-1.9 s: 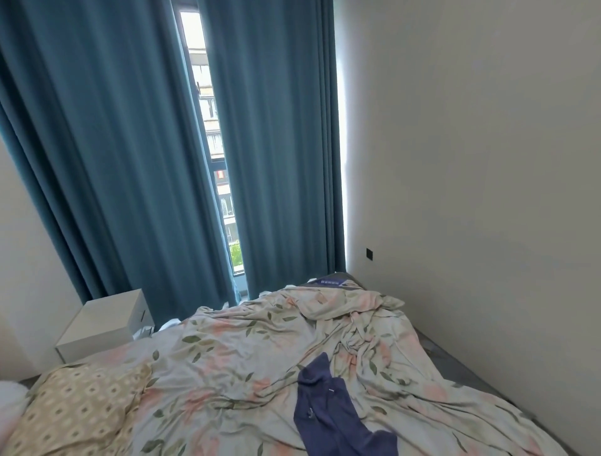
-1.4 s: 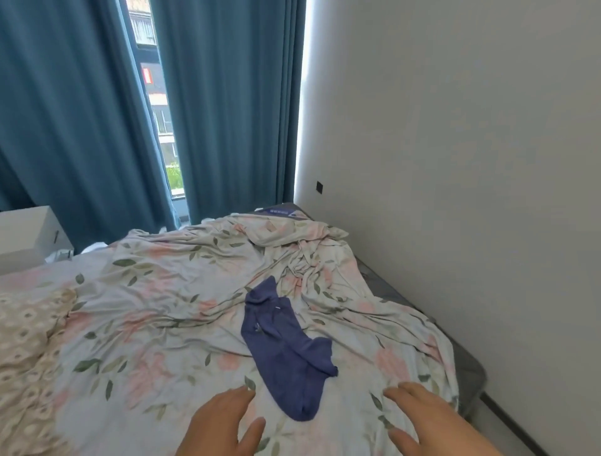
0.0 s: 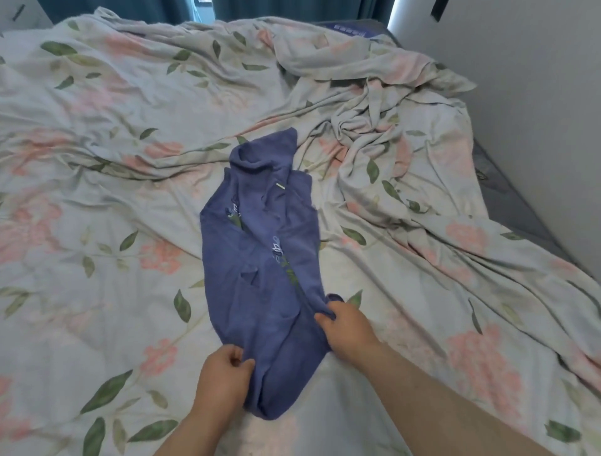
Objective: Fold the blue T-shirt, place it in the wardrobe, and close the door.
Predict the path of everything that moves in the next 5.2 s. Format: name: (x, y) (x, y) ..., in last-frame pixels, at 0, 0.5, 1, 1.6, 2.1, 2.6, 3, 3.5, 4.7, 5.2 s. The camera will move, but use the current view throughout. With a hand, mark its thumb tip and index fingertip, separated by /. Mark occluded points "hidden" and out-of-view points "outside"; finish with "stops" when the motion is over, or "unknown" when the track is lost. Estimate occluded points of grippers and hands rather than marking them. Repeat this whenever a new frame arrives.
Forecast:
blue embroidered T-shirt: (266, 277) (293, 334) (322, 395) (348, 401) (357, 357) hidden hidden hidden (108, 411) (133, 338)

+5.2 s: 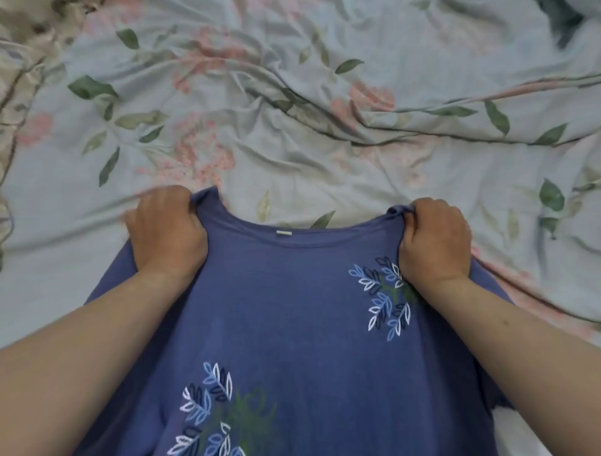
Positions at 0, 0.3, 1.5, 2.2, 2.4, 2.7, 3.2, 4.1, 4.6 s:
blue embroidered T-shirt: (296, 367) (306, 301) (318, 294) (344, 279) (344, 281) (351, 287) (358, 285) (362, 297) (331, 298)
left hand: (177, 205)/(181, 216) (207, 130)/(199, 148) (334, 145)/(331, 108) (397, 224)/(379, 190) (395, 225)/(377, 189) (393, 227)/(377, 189) (391, 226)/(377, 189) (402, 237)/(380, 187) (416, 233)/(383, 170)
right hand: (415, 212)/(419, 220) (412, 151)/(414, 161) (442, 228)/(461, 204) (490, 255)/(507, 262) (514, 248)/(527, 260) (547, 181)/(536, 207) (506, 258)/(502, 263) (511, 230)/(506, 228) (526, 218)/(521, 190)

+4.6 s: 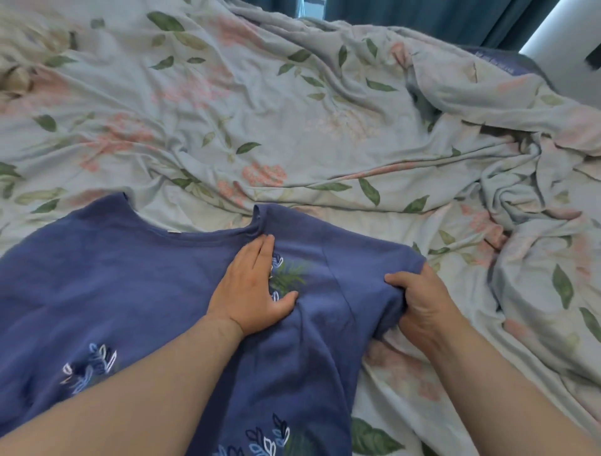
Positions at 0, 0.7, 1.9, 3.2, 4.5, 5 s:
blue embroidered T-shirt: (207, 367) (172, 380) (129, 362) (140, 411) outside outside
left hand: (296, 296)/(271, 238) (100, 352)/(88, 322) outside outside outside unknown
right hand: (383, 281)/(382, 255) (205, 308)/(202, 278) (116, 333)/(149, 291) (106, 319)/(133, 279) outside outside

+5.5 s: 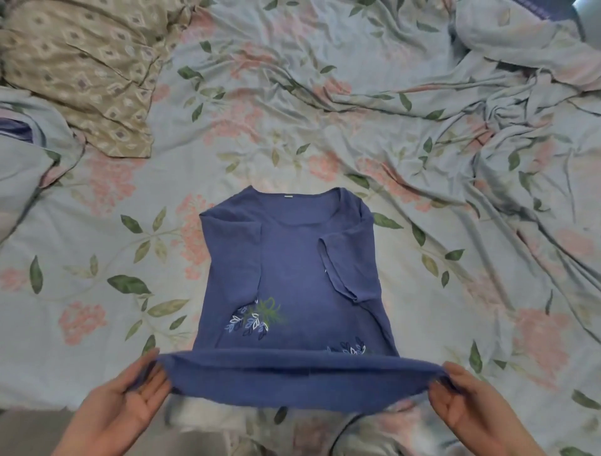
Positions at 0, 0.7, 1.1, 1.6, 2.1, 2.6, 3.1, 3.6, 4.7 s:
blue embroidered T-shirt: (293, 306) (295, 243) (292, 242) (300, 290) (302, 299) (301, 238) (293, 230) (288, 237) (246, 243)
left hand: (149, 355)/(156, 351) (200, 224)/(202, 226) (218, 293)/(218, 297) (170, 341)/(168, 335) (154, 265)/(169, 246) (228, 167)/(234, 167) (383, 225)/(368, 225) (341, 199)/(344, 196) (207, 282)/(210, 278)
right hand: (436, 376)/(433, 364) (385, 231)/(384, 222) (375, 297)/(376, 298) (419, 340)/(413, 333) (461, 286)/(434, 264) (385, 185)/(382, 174) (369, 271)/(374, 278) (326, 267)/(326, 252) (283, 287)/(280, 289)

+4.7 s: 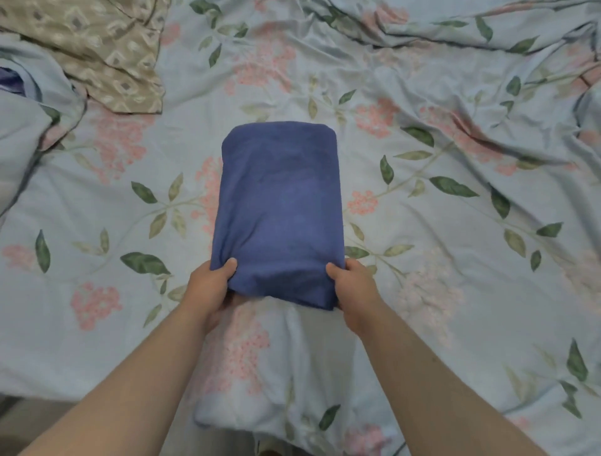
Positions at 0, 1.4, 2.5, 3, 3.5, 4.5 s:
blue embroidered T-shirt: (280, 213) (298, 301) hidden hidden hidden hidden
left hand: (235, 260)/(238, 256) (255, 313)/(248, 308) unknown
right hand: (327, 268)/(324, 271) (343, 291)/(360, 286) unknown

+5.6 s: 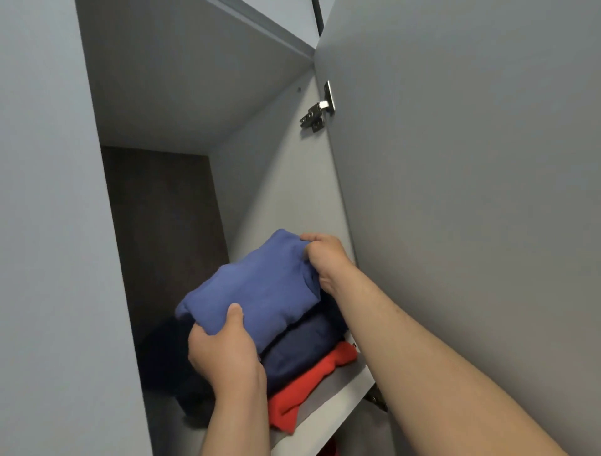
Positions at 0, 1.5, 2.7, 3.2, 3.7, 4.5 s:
blue embroidered T-shirt: (258, 290) (260, 321) (265, 322) stops
left hand: (231, 305)/(224, 304) (280, 312)/(245, 297) unknown
right hand: (309, 262)/(293, 251) (282, 296)/(280, 292) outside outside outside outside

